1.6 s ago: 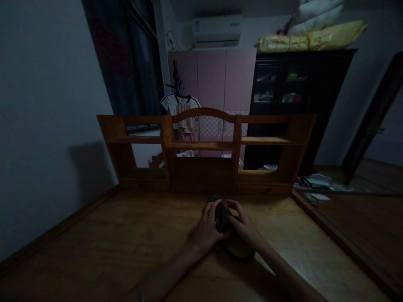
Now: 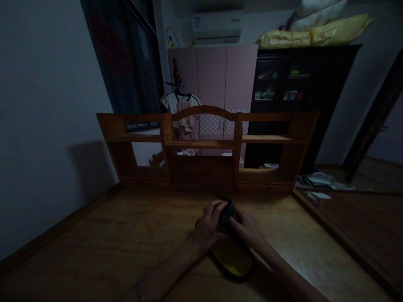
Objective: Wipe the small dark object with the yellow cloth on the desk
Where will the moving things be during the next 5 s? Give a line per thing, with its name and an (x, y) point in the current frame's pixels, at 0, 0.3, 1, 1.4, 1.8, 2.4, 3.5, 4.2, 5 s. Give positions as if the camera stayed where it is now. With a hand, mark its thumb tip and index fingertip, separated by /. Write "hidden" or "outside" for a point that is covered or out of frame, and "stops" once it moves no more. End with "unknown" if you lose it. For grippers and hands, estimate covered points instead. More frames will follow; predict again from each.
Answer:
left hand: (228, 233)/(229, 204) (228, 241)/(234, 211) (228, 238)/(233, 209) (229, 243)/(233, 210) (229, 240)/(233, 209) (230, 240)/(232, 209) stops
right hand: (231, 218)/(227, 212) (231, 219)/(226, 213) (232, 218)/(229, 217) (231, 218)/(227, 215) (231, 217)/(231, 214) (232, 217)/(234, 202) (233, 217)/(228, 210) stops

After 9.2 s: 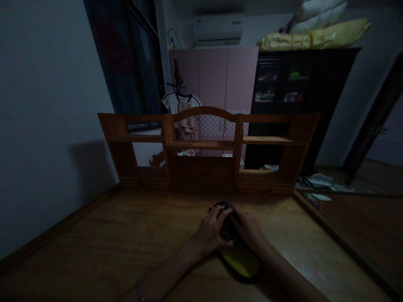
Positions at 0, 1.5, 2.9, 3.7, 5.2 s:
yellow cloth with dark edging: (238, 253) (239, 253) (231, 255) (225, 250) (227, 253)
left hand: (231, 243)/(233, 211) (232, 244)/(233, 210) (229, 238)/(235, 210) (222, 226)/(230, 206) (224, 231)/(232, 209)
right hand: (232, 215)/(228, 211) (232, 215)/(229, 211) (232, 220)/(227, 223) (231, 220)/(228, 214) (232, 220)/(232, 221)

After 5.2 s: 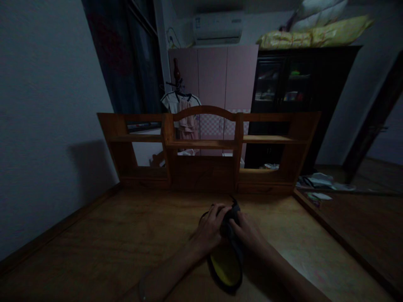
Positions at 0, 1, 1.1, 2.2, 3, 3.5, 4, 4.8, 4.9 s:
left hand: (225, 231)/(232, 209) (222, 230)/(232, 210) (222, 229)/(233, 210) (228, 235)/(232, 209) (225, 232)/(233, 209) (230, 238)/(233, 209) (227, 235)/(233, 210) (231, 239)/(233, 210) (231, 239)/(233, 210)

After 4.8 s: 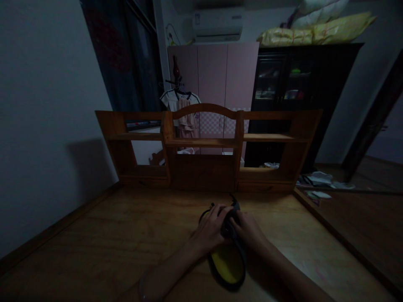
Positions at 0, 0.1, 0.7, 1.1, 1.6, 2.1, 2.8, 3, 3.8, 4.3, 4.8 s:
small dark object: (227, 223) (227, 223) (227, 223) (227, 224) (227, 223) (227, 223) (227, 223) (227, 224) (227, 223) (225, 220) (233, 217)
yellow cloth with dark edging: (229, 252) (229, 252) (229, 252) (228, 252) (229, 251) (228, 251) (229, 251) (229, 251) (229, 250) (227, 248) (236, 239)
left hand: (231, 237)/(234, 208) (232, 238)/(234, 208) (230, 238)/(234, 209) (228, 234)/(235, 209) (232, 238)/(234, 209) (226, 232)/(234, 208) (224, 229)/(234, 208) (231, 237)/(234, 209) (227, 232)/(233, 207) stops
right hand: (233, 218)/(232, 221) (233, 218)/(232, 220) (232, 219)/(231, 220) (232, 220)/(232, 221) (232, 219)/(232, 220) (233, 221)/(231, 218) (231, 220)/(231, 218) (232, 219)/(230, 220) (233, 220)/(231, 219) (232, 217)/(226, 211) (238, 213)/(233, 215)

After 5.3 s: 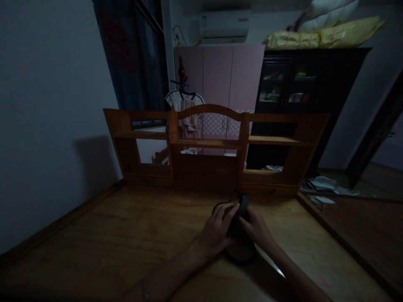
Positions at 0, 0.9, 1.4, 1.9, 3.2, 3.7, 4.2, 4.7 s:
yellow cloth with dark edging: (241, 236) (233, 249) (236, 252) (233, 253) (232, 258) (233, 258) (232, 259) (237, 258)
right hand: (238, 214)/(236, 214) (236, 216)/(231, 205) (236, 214)/(233, 215) (233, 219)/(230, 207) (236, 220)/(231, 212) (235, 220)/(232, 215) (234, 225)/(229, 211) (236, 218)/(231, 216)

